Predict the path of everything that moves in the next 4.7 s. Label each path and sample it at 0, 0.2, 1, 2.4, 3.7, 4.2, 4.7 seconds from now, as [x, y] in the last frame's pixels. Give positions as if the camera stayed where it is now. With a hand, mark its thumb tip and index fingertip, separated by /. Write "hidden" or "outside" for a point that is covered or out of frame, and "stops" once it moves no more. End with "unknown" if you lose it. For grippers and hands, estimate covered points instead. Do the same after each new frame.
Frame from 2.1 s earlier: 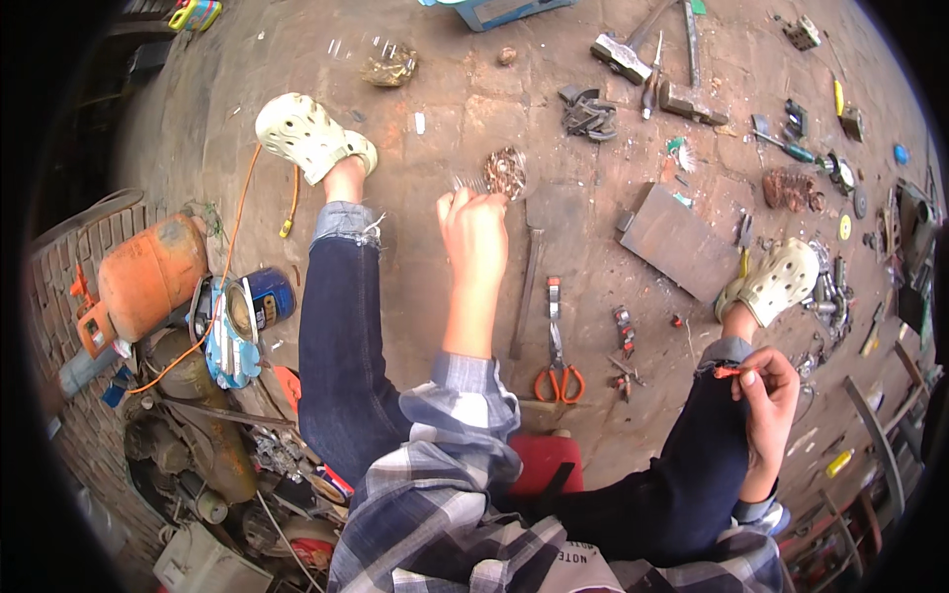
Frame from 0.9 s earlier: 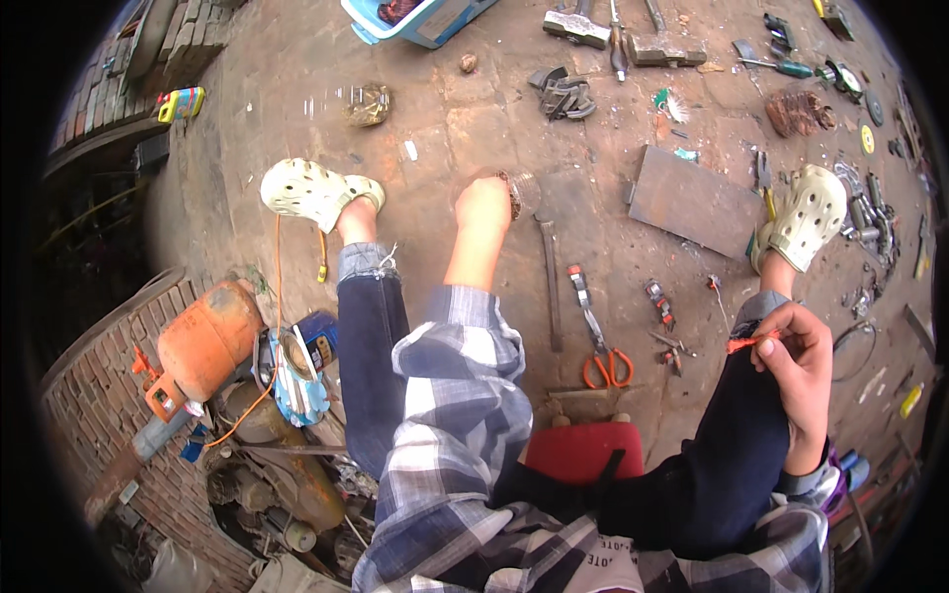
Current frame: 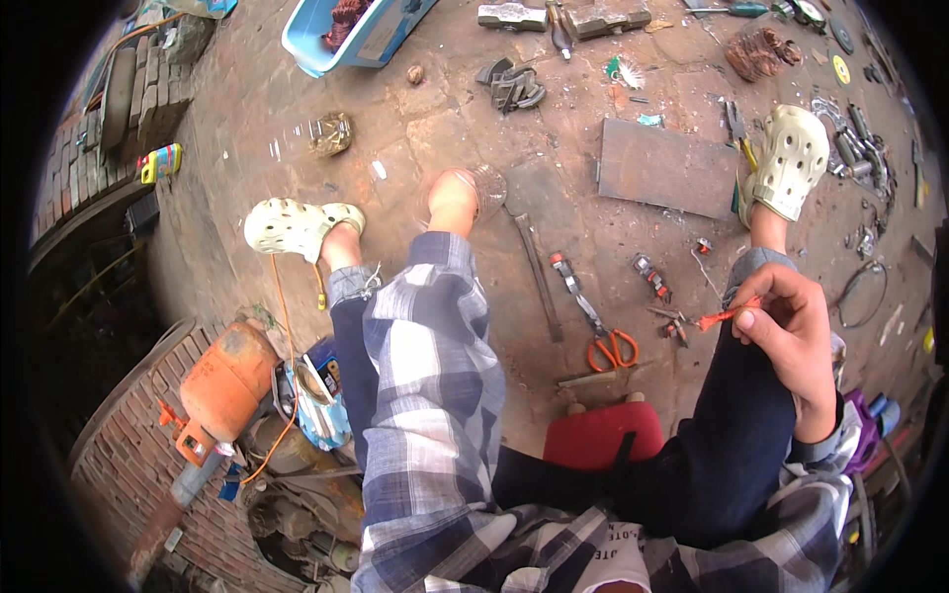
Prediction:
small orange plastic piece: [718, 317] [719, 319] [729, 313] [716, 320] [729, 316] [738, 307] [754, 291]
tiny brass scrap piece: hidden hidden [476, 213] hidden hidden [279, 157] [380, 119]
left hand: [459, 190]/[459, 190] [462, 190]/[463, 188] [472, 214]/[473, 209] [463, 188]/[464, 186] [357, 166]/[358, 168] [282, 157]/[284, 162] [386, 120]/[378, 112]
right hand: [736, 314]/[738, 309] [737, 315]/[740, 310] [745, 306]/[748, 307] [734, 316]/[737, 313] [746, 309]/[748, 309] [755, 299]/[757, 298] [770, 281]/[768, 287]

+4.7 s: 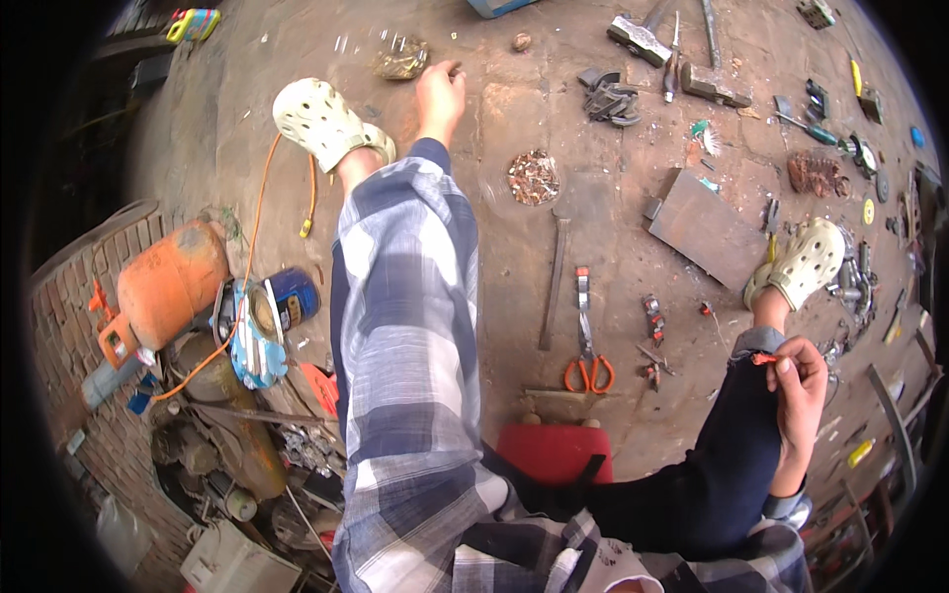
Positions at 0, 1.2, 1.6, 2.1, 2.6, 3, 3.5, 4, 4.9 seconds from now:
small orange plastic piece: [765, 359] [777, 306] [804, 423] [799, 548] [731, 576] [703, 580] [660, 582] [669, 554] [674, 529]
tiny brass scrap piece: [455, 70] [342, 57] hidden hidden hidden hidden hidden hidden hidden
left hand: [462, 73]/[455, 62] [345, 63]/[341, 57] [604, 201]/[604, 201] [750, 582]/[774, 559] [705, 586]/[710, 577] outside [658, 583]/[663, 573] [656, 552]/[658, 544] [648, 555]/[652, 546]
right hand: [782, 355]/[775, 359] [793, 297]/[788, 309] [862, 384]/[845, 388] [796, 562]/[797, 552] [743, 572]/[747, 568] outside [667, 587]/[671, 584] [677, 556]/[684, 549] [676, 541]/[686, 539]

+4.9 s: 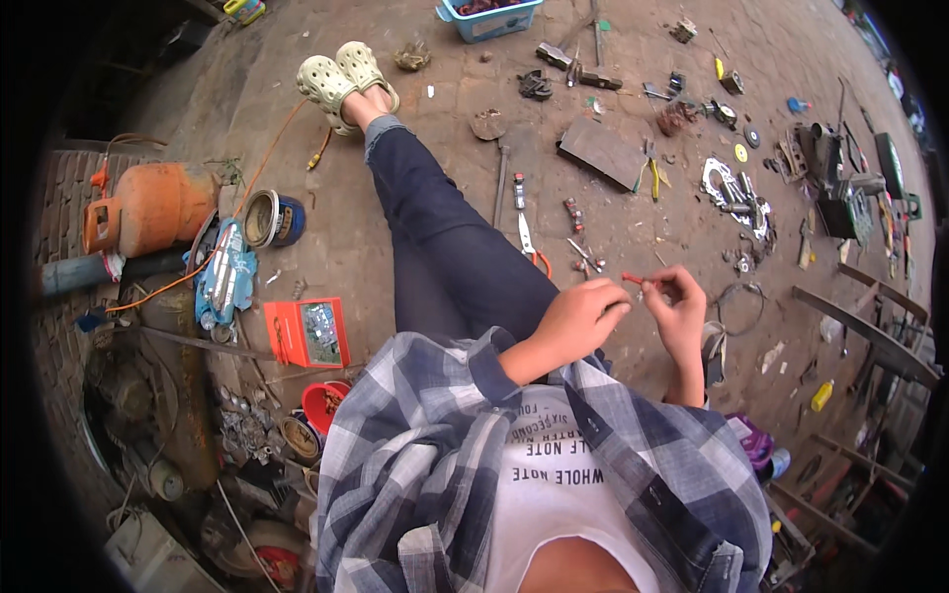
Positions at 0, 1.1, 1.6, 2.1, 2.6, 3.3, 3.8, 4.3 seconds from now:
small orange plastic piece: [633, 279] [606, 259] [635, 245] [645, 261] [652, 255] [615, 317] [633, 277] [633, 269]
left hand: [624, 311]/[623, 303] [595, 272]/[595, 269] [610, 277]/[614, 278] [613, 276]/[620, 272] [601, 293]/[606, 290] [602, 296]/[607, 295] [608, 305]/[613, 308] [605, 303]/[608, 303]
right hand: [642, 297]/[650, 292] [614, 263]/[617, 260] [648, 253]/[647, 250] [655, 278]/[657, 270] [660, 271]/[660, 267] [640, 312]/[637, 308] [645, 290]/[639, 284] [641, 283]/[642, 279]

